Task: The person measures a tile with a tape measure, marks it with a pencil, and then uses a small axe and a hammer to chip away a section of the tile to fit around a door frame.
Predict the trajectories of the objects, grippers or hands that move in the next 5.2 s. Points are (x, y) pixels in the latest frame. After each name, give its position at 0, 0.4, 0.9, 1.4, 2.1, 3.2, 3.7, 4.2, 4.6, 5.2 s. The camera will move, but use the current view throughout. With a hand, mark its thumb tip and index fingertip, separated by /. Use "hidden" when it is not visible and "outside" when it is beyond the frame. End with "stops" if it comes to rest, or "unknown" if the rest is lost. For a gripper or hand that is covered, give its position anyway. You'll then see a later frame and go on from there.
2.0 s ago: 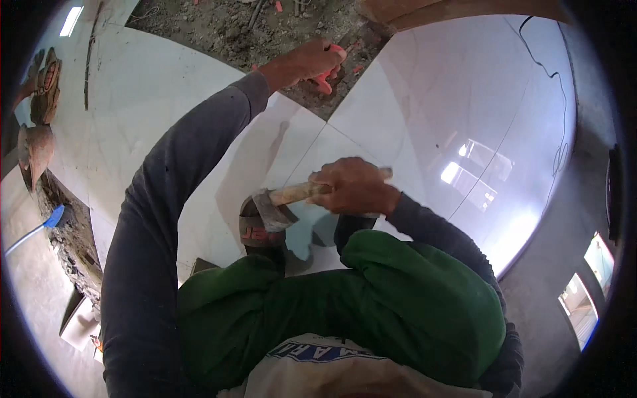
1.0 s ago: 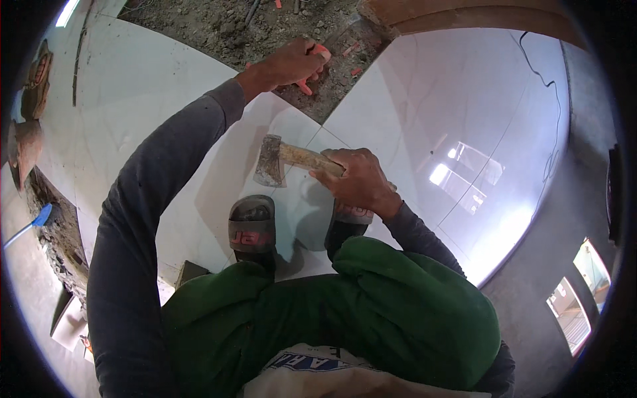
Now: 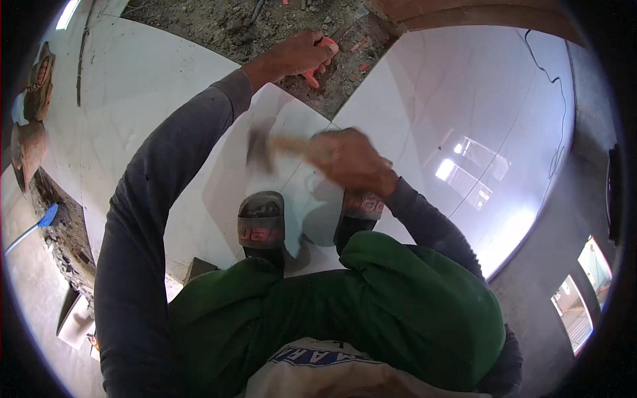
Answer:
small axe with wooden handle: (282, 146) (307, 103) (305, 102) (288, 134) (295, 131) (313, 103) (289, 169) (282, 190) (299, 163) (302, 161)
chisel with orange hand guard: (321, 59) (328, 57) (326, 56) (324, 55) (329, 62) (335, 59) stops
left hand: (338, 52)/(330, 58) (340, 47)/(333, 53) (339, 47)/(332, 53) (338, 47)/(333, 53) (346, 57)/(337, 61) (347, 51)/(340, 57) (347, 50)/(339, 57) (350, 52)/(344, 55) (355, 52)/(343, 62) (355, 49)/(339, 59)
right hand: (313, 156)/(324, 152) (321, 140)/(331, 139) (322, 149)/(323, 136) (328, 137)/(343, 140) (323, 153)/(340, 153) (336, 143)/(338, 140) (326, 176)/(328, 171) (319, 179)/(326, 169) (341, 159)/(346, 153) (346, 173)/(347, 167)

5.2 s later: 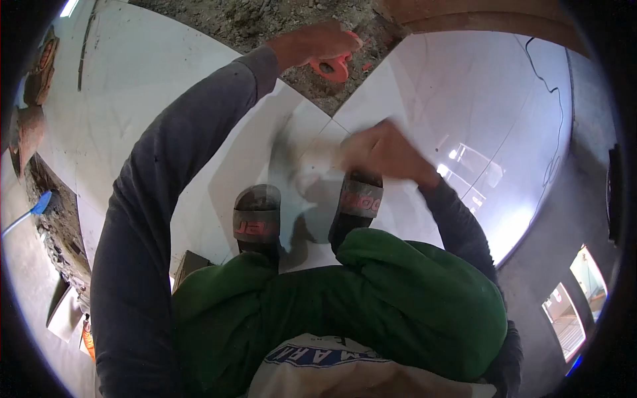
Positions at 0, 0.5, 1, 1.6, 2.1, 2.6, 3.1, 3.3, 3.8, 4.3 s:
small axe with wooden handle: (302, 153) (302, 135) (326, 151) (298, 224) (359, 106) (317, 215) (370, 93) (336, 198) (328, 186) (363, 94)
chisel with orange hand guard: (338, 57) (336, 61) (355, 73) (351, 69) (360, 65) (353, 60) (360, 57) (356, 60) (355, 57) (365, 64)
left hand: (360, 46)/(343, 56) (359, 53)/(346, 60) (371, 66)/(362, 70) (373, 59)/(361, 69) (380, 53)/(367, 65) (380, 45)/(369, 58) (380, 46)/(367, 55) (380, 46)/(367, 55) (381, 44)/(367, 54) (380, 52)/(369, 56)
right hand: (346, 167)/(346, 161) (339, 146)/(353, 143) (354, 172)/(364, 172) (347, 216)/(341, 194) (381, 149)/(382, 147) (380, 194)/(377, 187) (394, 144)/(392, 154) (386, 175)/(383, 173) (387, 181)/(386, 181) (388, 136)/(393, 150)

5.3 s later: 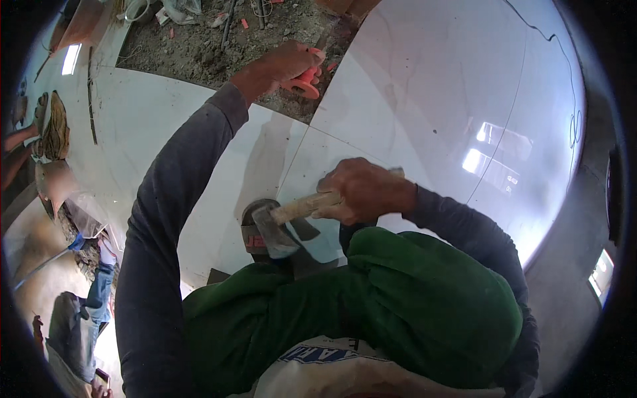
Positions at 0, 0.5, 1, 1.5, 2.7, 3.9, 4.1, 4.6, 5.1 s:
small axe with wooden handle: (287, 217) (301, 107) (295, 212) (276, 162) (285, 173) (314, 165) (313, 169) (302, 180) (284, 232)
chisel with orange hand guard: (308, 74) (315, 72) (312, 70) (308, 63) (252, 110) (324, 86) (323, 83) stops
left hand: (322, 58)/(320, 66) (326, 51)/(324, 63) (329, 48)/(324, 64) (330, 41)/(319, 56) (272, 90)/(263, 104) (331, 67)/(334, 78) (332, 64)/(334, 73) stops
right hand: (327, 200)/(334, 181) (334, 149)/(344, 148) (338, 189)/(344, 185) (332, 161)/(343, 157) (322, 191)/(331, 180) (341, 188)/(353, 182) (342, 188)/(353, 181) (336, 200)/(344, 185) (335, 221)/(333, 205)

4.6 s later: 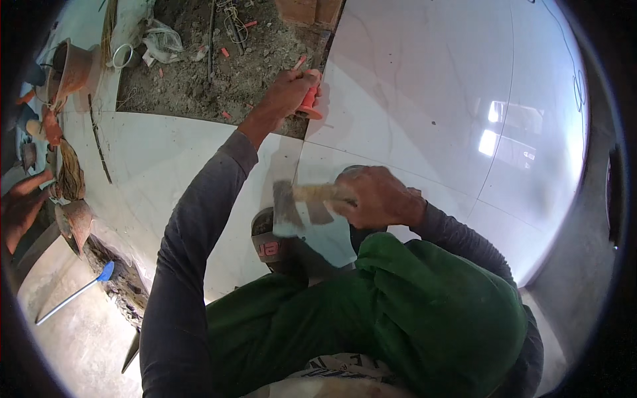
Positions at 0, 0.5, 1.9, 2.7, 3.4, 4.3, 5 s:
small axe with wooden handle: (303, 196) (293, 246) (320, 200) (313, 190) (322, 135) (310, 157) (317, 101)
chisel with orange hand guard: (311, 96) (307, 94) (314, 83) (315, 82) (314, 83) (305, 90) (303, 70)
left hand: (316, 76)/(320, 84) (316, 74)/(317, 83) (321, 52)/(322, 71) (328, 64)/(326, 72) (328, 64)/(321, 75) (315, 62)/(315, 76) (314, 48)/(311, 57)
right hand: (337, 211)/(345, 194) (341, 231)/(338, 215) (359, 165)/(358, 161) (359, 183)/(373, 179) (355, 139)/(371, 152) (345, 182)/(356, 167) (342, 152)/(360, 133)

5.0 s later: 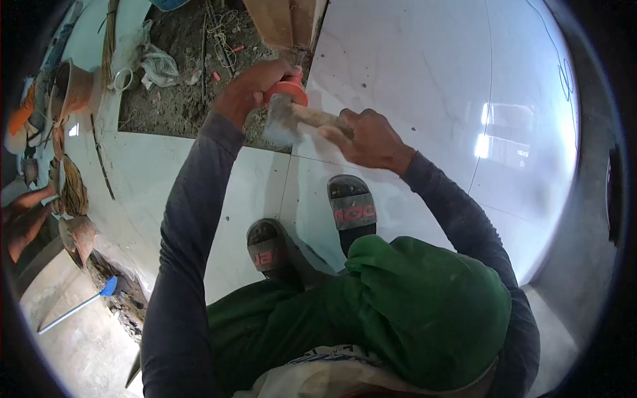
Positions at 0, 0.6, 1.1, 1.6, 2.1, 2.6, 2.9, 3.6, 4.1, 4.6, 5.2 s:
small axe with wooden handle: (301, 116) (292, 164) (279, 151) (263, 256) (295, 107) (265, 235) (257, 214) (283, 174) (283, 247) (307, 116) (295, 160)
chisel with orange hand guard: (290, 89) (277, 104) (278, 96) (282, 89) (286, 78) (276, 84) (282, 85) (276, 105) (279, 92) (300, 83) (282, 99)
left hand: (298, 68)/(297, 76) (289, 76)/(291, 88) (286, 69)/(293, 73) (292, 60)/(295, 66) (287, 54)/(295, 58) (286, 60)/(292, 65) (291, 55)/(295, 63) (287, 78)/(286, 87) (288, 87)/(294, 85) (298, 64)/(298, 70) (293, 72)/(294, 85)
right hand: (325, 161)/(341, 143) (321, 182)/(338, 165) (313, 169)/(334, 153) (313, 216)/(322, 174) (314, 148)/(333, 134) (308, 185)/(316, 160) (310, 184)/(323, 158) (311, 186)/(335, 174) (313, 201)/(326, 178) (320, 151)/(335, 142) (316, 175)/(336, 172)

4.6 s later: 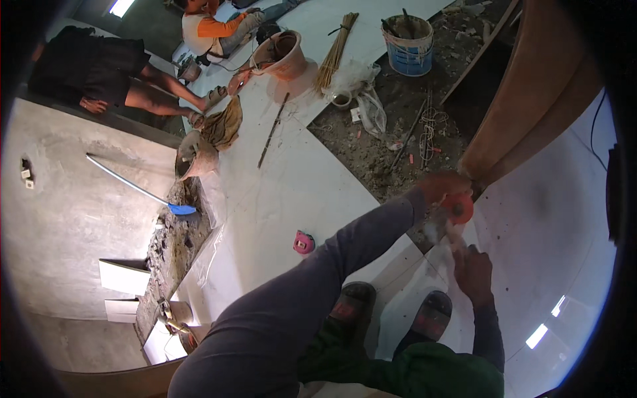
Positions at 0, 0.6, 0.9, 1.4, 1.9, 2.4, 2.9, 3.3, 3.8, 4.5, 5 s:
small axe with wooden handle: (450, 234) (426, 260) (427, 260) (397, 309) (439, 236) (439, 265) (399, 258) (403, 311) (421, 240) (415, 254) (418, 256)
chisel with orange hand guard: (458, 206) (440, 209) (444, 214) (450, 209) (449, 205) (454, 205) (441, 198) (455, 204) (456, 203) (438, 215) (441, 219)
left hand: (466, 191)/(462, 195) (459, 195)/(452, 204) (462, 198)/(456, 208) (470, 194)/(467, 200) (468, 192)/(464, 197) (470, 187)/(467, 194) (462, 184)/(461, 192) (466, 186)/(466, 191) (465, 196)/(470, 191) (460, 203)/(452, 211) (462, 204)/(455, 213)
right hand: (442, 265)/(454, 264) (434, 279)/(442, 286) (432, 282)/(441, 288) (432, 284)/(450, 278) (438, 271)/(453, 267) (444, 272)/(459, 274) (424, 283)/(446, 279) (441, 271)/(450, 273) (433, 272)/(440, 269) (426, 277)/(441, 282) (428, 280)/(440, 286)

